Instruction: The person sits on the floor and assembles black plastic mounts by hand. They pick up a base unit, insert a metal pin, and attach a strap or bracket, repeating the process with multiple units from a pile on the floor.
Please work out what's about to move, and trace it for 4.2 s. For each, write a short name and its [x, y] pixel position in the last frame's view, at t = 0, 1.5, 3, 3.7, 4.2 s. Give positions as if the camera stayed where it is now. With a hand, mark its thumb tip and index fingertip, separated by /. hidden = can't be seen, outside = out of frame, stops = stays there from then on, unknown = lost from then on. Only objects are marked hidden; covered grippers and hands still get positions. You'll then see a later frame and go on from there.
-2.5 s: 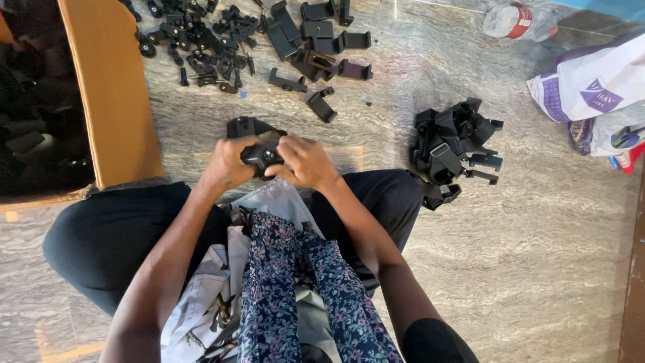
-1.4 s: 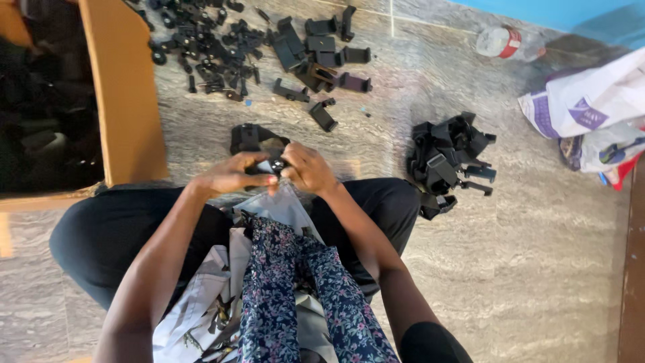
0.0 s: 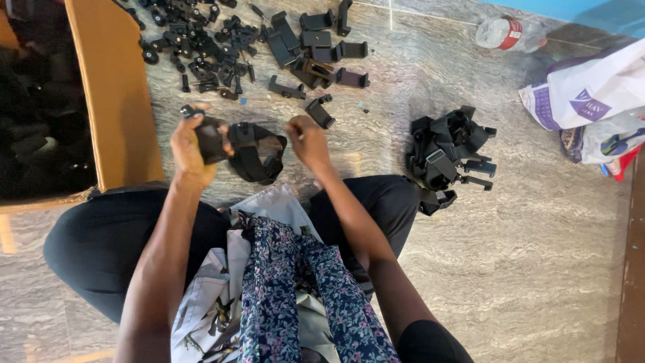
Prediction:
black head strap with mount base: [256, 152] [259, 162] [245, 159] [248, 157] [259, 156]
black phone clamp with round knob: [208, 137] [299, 111] [271, 121] [264, 131] [261, 139]
left hand: [196, 118]/[205, 110] [250, 139]/[235, 133] [250, 160]/[260, 155] [250, 145]/[264, 145] [258, 152]/[269, 158]
right hand: [286, 124]/[289, 125] [291, 119]/[303, 98] [264, 132]/[273, 103] [262, 137]/[271, 114] [260, 141]/[262, 131]

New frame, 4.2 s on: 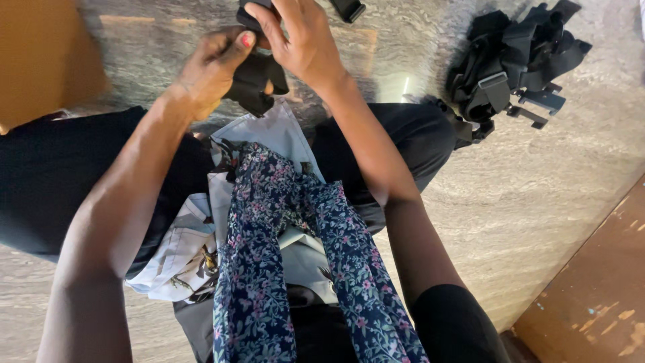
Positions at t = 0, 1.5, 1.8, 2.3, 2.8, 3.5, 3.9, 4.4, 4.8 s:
black head strap with mount base: [256, 81] [242, 97] [244, 91] [262, 92] [251, 91] [249, 88] [261, 82] [268, 87] [204, 14]
black phone clamp with round knob: [256, 12] [146, 39] [156, 19] [168, 41] [160, 10] [163, 31] [179, 39] [186, 44] outside
left hand: [252, 38]/[268, 48] [218, 64]/[228, 29] [219, 56]/[237, 34] [225, 75]/[262, 62] [220, 60]/[246, 56] [224, 53]/[234, 31] [216, 87]/[230, 1] [233, 67]/[247, 20] outside
right hand: [255, 14]/outside [243, 126]/[257, 65] [248, 118]/[259, 61] [216, 111]/[252, 84] [221, 117]/[257, 78] [224, 112]/[254, 67] [242, 108]/[272, 60] [245, 116]/[275, 70] [279, 65]/outside

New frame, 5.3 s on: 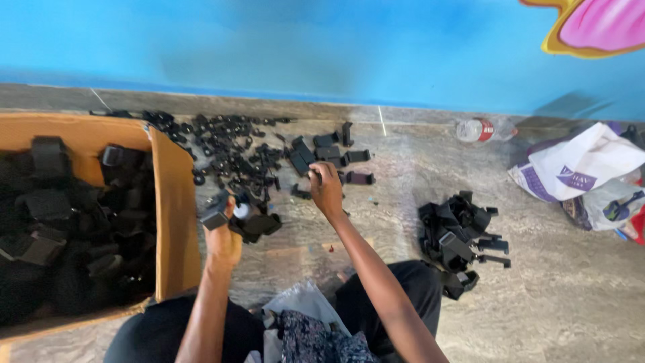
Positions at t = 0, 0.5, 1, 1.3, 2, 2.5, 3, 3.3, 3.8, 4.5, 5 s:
black head strap with mount base: [254, 221] [260, 222] [259, 229] [272, 237] [274, 239] [271, 242] stops
black phone clamp with round knob: [216, 211] [227, 217] [232, 214] [243, 212] [254, 214] [261, 218] [265, 220] [263, 218] [263, 216] [266, 216] [268, 217]
black thumb screw with metal pin: hidden hidden [300, 141] [297, 209] [285, 218] [289, 215] [285, 221] [282, 222] [289, 219] [291, 218] [290, 223]
left hand: [231, 204]/[226, 196] [244, 210]/[240, 192] [250, 212]/[249, 193] [257, 213]/[266, 197] [267, 217]/[269, 203] [271, 221]/[269, 204] [272, 223]/[270, 205] [272, 222]/[271, 205] [272, 222]/[272, 214] stops
right hand: [312, 172]/[313, 166] [295, 134]/[294, 123] [294, 141]/[302, 128] [296, 213]/[297, 200] [286, 224]/[289, 213] [284, 236]/[293, 210] [293, 227]/[297, 224] [282, 225]/[282, 239] [290, 227]/[294, 216] [287, 236]/[293, 219] [289, 229]/[295, 221]

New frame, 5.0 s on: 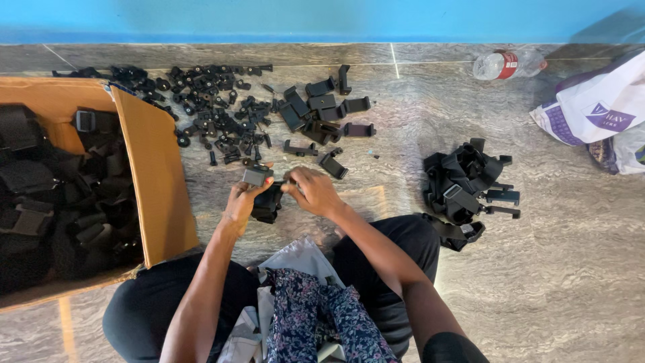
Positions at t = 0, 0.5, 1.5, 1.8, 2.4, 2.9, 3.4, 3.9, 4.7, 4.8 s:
black head strap with mount base: [267, 204] [266, 203] [272, 208] [271, 206] [279, 165] [451, 152] [461, 182] [474, 204] stops
black phone clamp with round knob: [256, 175] [254, 175] [264, 183] [265, 179] [269, 138] [524, 119] [492, 199] [509, 203] stops
left hand: [269, 183]/[268, 169] [268, 182]/[268, 168] [270, 187]/[268, 169] [267, 186]/[266, 171] [290, 189]/[278, 153] [436, 148]/[441, 117] [334, 156]/[332, 143] [193, 151]/[185, 142] [211, 136]/[207, 133] [210, 135]/[208, 132]
right hand: [284, 188]/[291, 179] [282, 188]/[288, 180] [279, 184]/[286, 184] [279, 188]/[287, 184] [307, 137]/[298, 143] [522, 151]/[497, 156] [488, 201]/[487, 204] [383, 124]/[385, 122] [48, 189]/[27, 181] [55, 178]/[41, 158]

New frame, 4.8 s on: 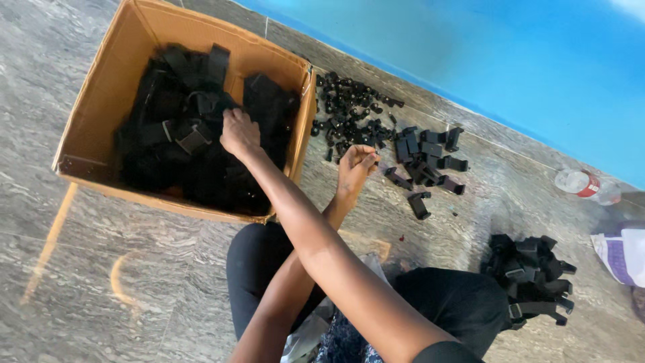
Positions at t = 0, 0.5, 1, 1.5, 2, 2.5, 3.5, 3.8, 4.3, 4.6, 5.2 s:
second black head strap with mount base: hidden hidden [210, 98] [226, 83] [451, 195] [420, 262] [427, 240] [427, 241] [429, 240] [424, 240] [409, 243]
black phone clamp: [402, 151] [402, 151] [402, 151] [402, 151] [402, 151] [402, 151] [402, 151] [402, 151] [402, 151] [402, 151] [409, 210]
left hand: [373, 154]/[370, 151] [378, 157]/[377, 155] [381, 168]/[379, 165] [343, 131]/[336, 123] [424, 201]/[409, 166] [414, 242]/[412, 245] [421, 230]/[417, 229] [419, 229]/[415, 228] [422, 229]/[418, 225] [419, 228]/[414, 224] [395, 228]/[394, 218]
right hand: [226, 131]/[225, 112] [228, 106]/[226, 104] [231, 115]/[226, 111] [230, 47]/[228, 29] [434, 176]/[441, 165] [511, 202]/[506, 199] [490, 209]/[485, 199] [467, 205]/[467, 196] [469, 205]/[468, 200] [446, 186]/[448, 174] [436, 209]/[430, 204]

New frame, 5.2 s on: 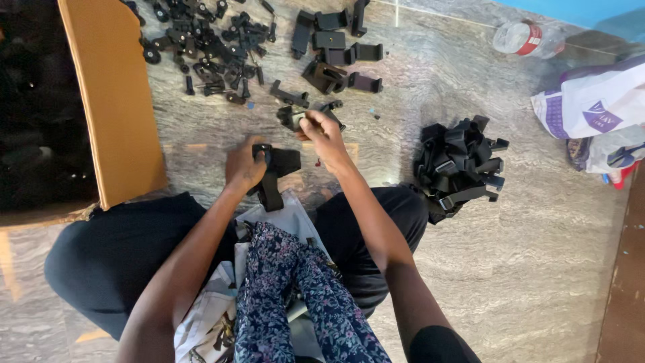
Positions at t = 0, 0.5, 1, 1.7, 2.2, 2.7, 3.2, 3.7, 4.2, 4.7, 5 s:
black phone clamp: [295, 119] [262, 145] [250, 142] [263, 133] [262, 139] [265, 141] [270, 139] [232, 127] [262, 136] stops
small black mount adapter: hidden hidden [238, 48] [283, 132] [274, 133] [278, 138] [286, 142] [285, 168] [281, 138] [278, 143] [276, 137]
left hand: [263, 153]/[261, 140] [278, 145]/[272, 146] [236, 120]/[251, 135] [256, 144]/[260, 143] [266, 151]/[256, 142] [272, 152]/[260, 143] [275, 145]/[263, 143] [232, 117]/[239, 123] [271, 146]/[268, 146] [269, 148]/[270, 144] [269, 147]/[262, 141]
right hand: [300, 121]/[297, 113] [287, 116]/[283, 110] [243, 61]/[235, 48] [286, 138]/[290, 125] [281, 139]/[282, 132] [282, 143]/[283, 134] [289, 140]/[285, 136] [291, 180]/[285, 175] [286, 144]/[282, 130] [277, 148]/[279, 134] [280, 145]/[280, 131]

